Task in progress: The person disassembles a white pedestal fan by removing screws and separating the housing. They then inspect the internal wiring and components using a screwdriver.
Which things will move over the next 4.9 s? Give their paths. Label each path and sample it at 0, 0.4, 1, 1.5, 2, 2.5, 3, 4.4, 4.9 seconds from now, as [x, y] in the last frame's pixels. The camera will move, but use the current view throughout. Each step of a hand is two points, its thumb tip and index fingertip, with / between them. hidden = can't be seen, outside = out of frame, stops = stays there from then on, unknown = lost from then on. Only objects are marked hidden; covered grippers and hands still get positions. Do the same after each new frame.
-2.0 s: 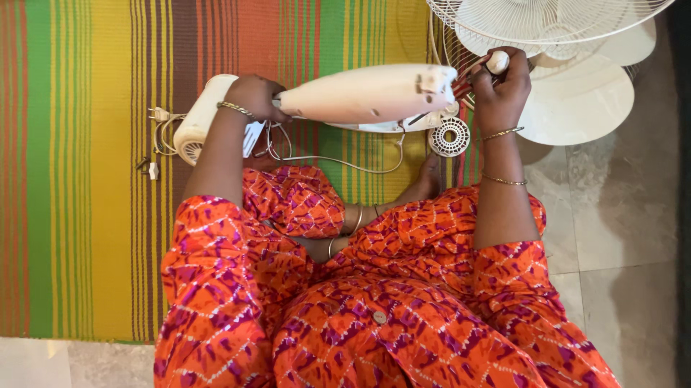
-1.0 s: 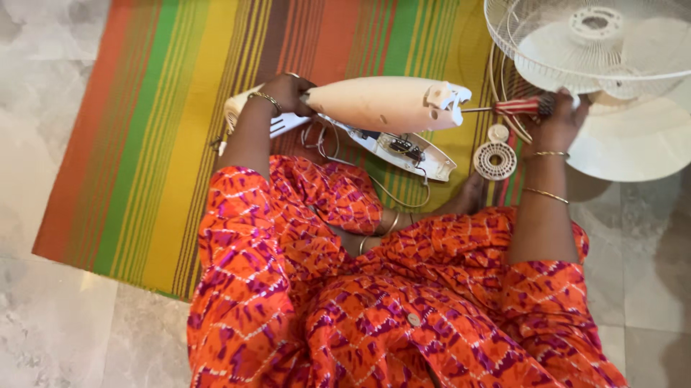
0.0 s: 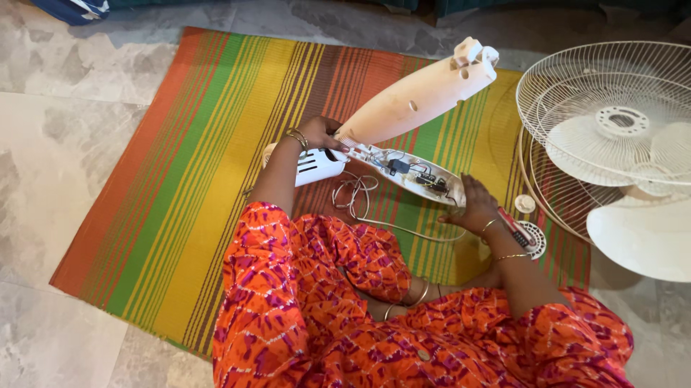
white fan housing cover: [417, 99] [423, 109] [400, 155] [416, 163] [416, 163] [416, 163] [416, 163] [416, 163] [422, 167]
white fan body with motor and wiring: [364, 154] [360, 156] [356, 154] [373, 162] [373, 162] [373, 162] [376, 173] [377, 173] [372, 170]
left hand: [346, 152]/[344, 136] [342, 149]/[341, 131] [350, 135]/[339, 100] [457, 245]/[454, 250] [440, 213]/[442, 206] [370, 176]/[373, 174] [378, 176]/[384, 169] [364, 165]/[372, 154] [358, 161]/[373, 152]
right hand: [444, 220]/[468, 175] [439, 226]/[454, 194] [436, 227]/[453, 202] [421, 279]/[431, 257] [444, 265]/[449, 249] [428, 258]/[429, 249] [419, 251]/[416, 248] [421, 229]/[425, 215] [388, 182]/[392, 136]

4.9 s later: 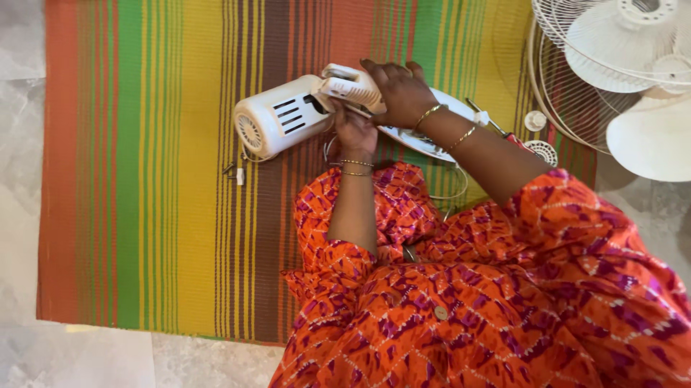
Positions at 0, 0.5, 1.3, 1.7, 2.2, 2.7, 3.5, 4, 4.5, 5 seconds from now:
white fan housing cover: [416, 100] [439, 32] [523, 189] [447, 136] [164, 179] [208, 171] [212, 181] stops
white fan body with motor and wiring: [351, 110] [356, 95] [374, 117] [374, 117] [374, 117] [383, 142] [372, 163] [369, 148] [366, 144] [364, 138]
left hand: [330, 99]/[346, 82] [334, 98]/[351, 79] [400, 150]/[422, 150] [435, 199]/[410, 150] [227, 189]/[172, 208] [247, 181]/[200, 204] [367, 149]/[364, 145] [339, 154]/[340, 148] [301, 139]/[318, 128] [305, 122]/[328, 116]
right hand: [373, 122]/[368, 61] [437, 71]/[451, 12] [457, 232]/[453, 230] [442, 226]/[432, 211] [464, 189]/[459, 175] [458, 190]/[454, 172] [462, 177]/[463, 143] [434, 164]/[441, 117] stops

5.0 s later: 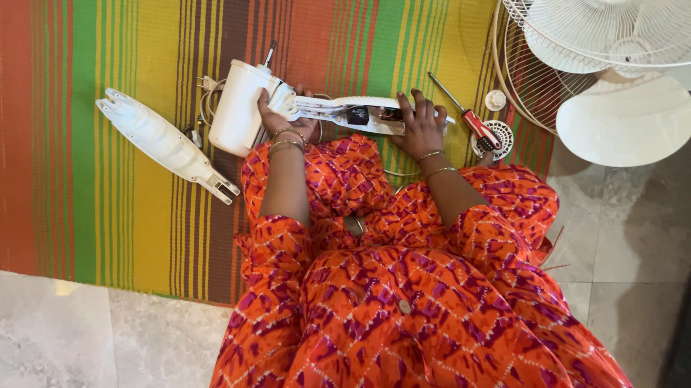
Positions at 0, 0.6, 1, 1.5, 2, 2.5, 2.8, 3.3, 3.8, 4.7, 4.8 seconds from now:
white fan body with motor and wiring: [321, 110] [327, 83] [332, 80] [332, 82] [330, 93] [326, 96] [334, 90] stops
left hand: [261, 91]/[287, 85] [271, 67]/[289, 59] [283, 61]/[300, 56] [278, 62]/[294, 57] [268, 80]/[289, 72] [291, 101]/[302, 99] [401, 131]/[382, 118] [394, 144]/[390, 117] [388, 120]/[390, 125] [395, 119]/[391, 133] [395, 120]/[392, 131]
right hand: [394, 139]/[402, 94] [392, 139]/[411, 90] [395, 143]/[416, 92] [397, 140]/[415, 89] [400, 127]/[413, 89] [389, 134]/[408, 85] [384, 132]/[391, 99] [383, 137]/[388, 109] [391, 153]/[392, 128] [479, 125]/[488, 110] [479, 123]/[490, 111]

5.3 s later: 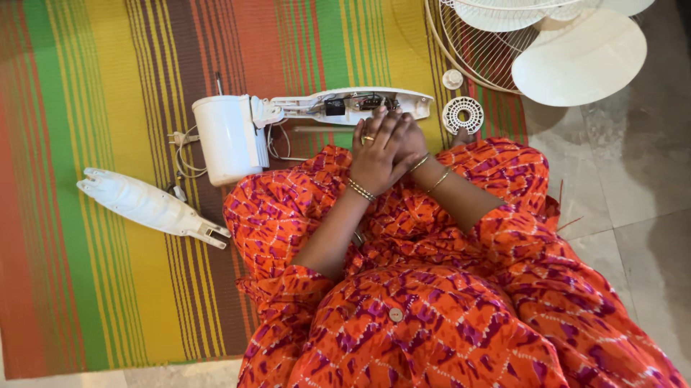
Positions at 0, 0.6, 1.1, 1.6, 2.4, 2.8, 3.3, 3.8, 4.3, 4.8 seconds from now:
red-handled screwdriver: [348, 129] [352, 151] [380, 158] [409, 136] [401, 167] [429, 152] [425, 152] [422, 152] [421, 150] [418, 140]
left hand: [414, 154]/[403, 118] [440, 123]/[403, 122] [467, 109]/[469, 112] [382, 142]/[376, 132] [364, 141]/[371, 139] [386, 143]/[368, 126] [379, 138]/[360, 119] [382, 140]/[370, 120] [386, 143]/[377, 123] [380, 139]/[378, 123]
right hand: [382, 134]/[376, 110] [391, 141]/[385, 125] [413, 154]/[409, 146] [420, 145]/[421, 127] [420, 169]/[409, 173] [444, 159]/[441, 170] [445, 159]/[436, 169] [443, 159]/[435, 174] [441, 159]/[432, 167] [432, 148]/[431, 147]

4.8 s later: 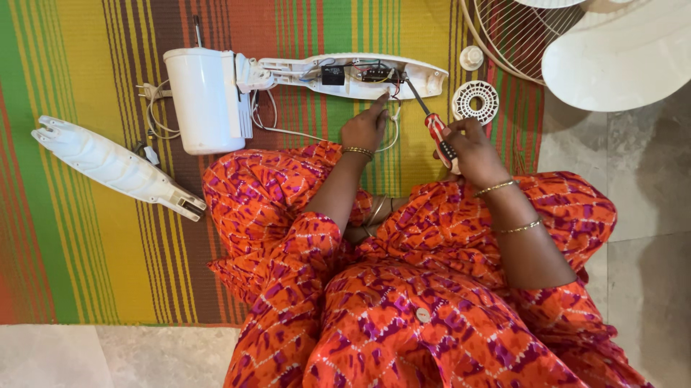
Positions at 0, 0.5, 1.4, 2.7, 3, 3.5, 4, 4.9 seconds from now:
white fan body with motor and wiring: [292, 72] [292, 72] [296, 75] [302, 73] [306, 70] [304, 76] stops
red-handled screwdriver: [433, 122] [429, 116] [434, 110] [432, 96] [440, 86] [440, 78] [446, 50] [451, 54]
left hand: [386, 113]/[387, 95] [386, 112]/[386, 90] [384, 98]/[382, 93] [426, 87]/[436, 104] [399, 37]/[391, 19] [398, 59]/[378, 35] [396, 65]/[377, 36] [395, 66]/[375, 37]
right hand: [447, 132]/[446, 131] [426, 143]/[431, 124] [436, 150]/[438, 130] [419, 138]/[459, 111] [434, 120]/[464, 102] [442, 117]/[463, 85] [450, 70]/[466, 48] [454, 74]/[481, 43]

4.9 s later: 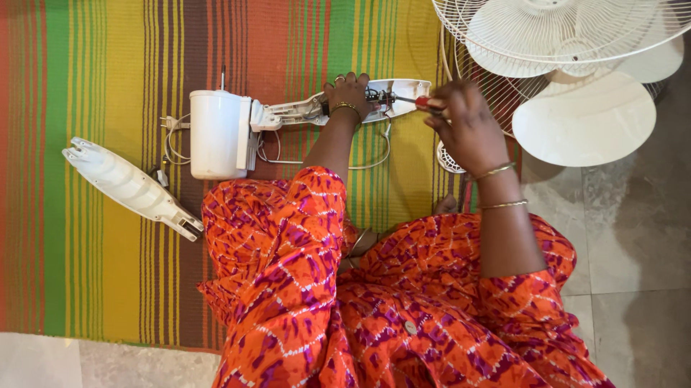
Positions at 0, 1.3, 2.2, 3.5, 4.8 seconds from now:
right hand: [424, 119]/[447, 96] [421, 122]/[436, 96] [432, 121]/[435, 108] [439, 126]/[428, 122] [445, 124]/[430, 110]

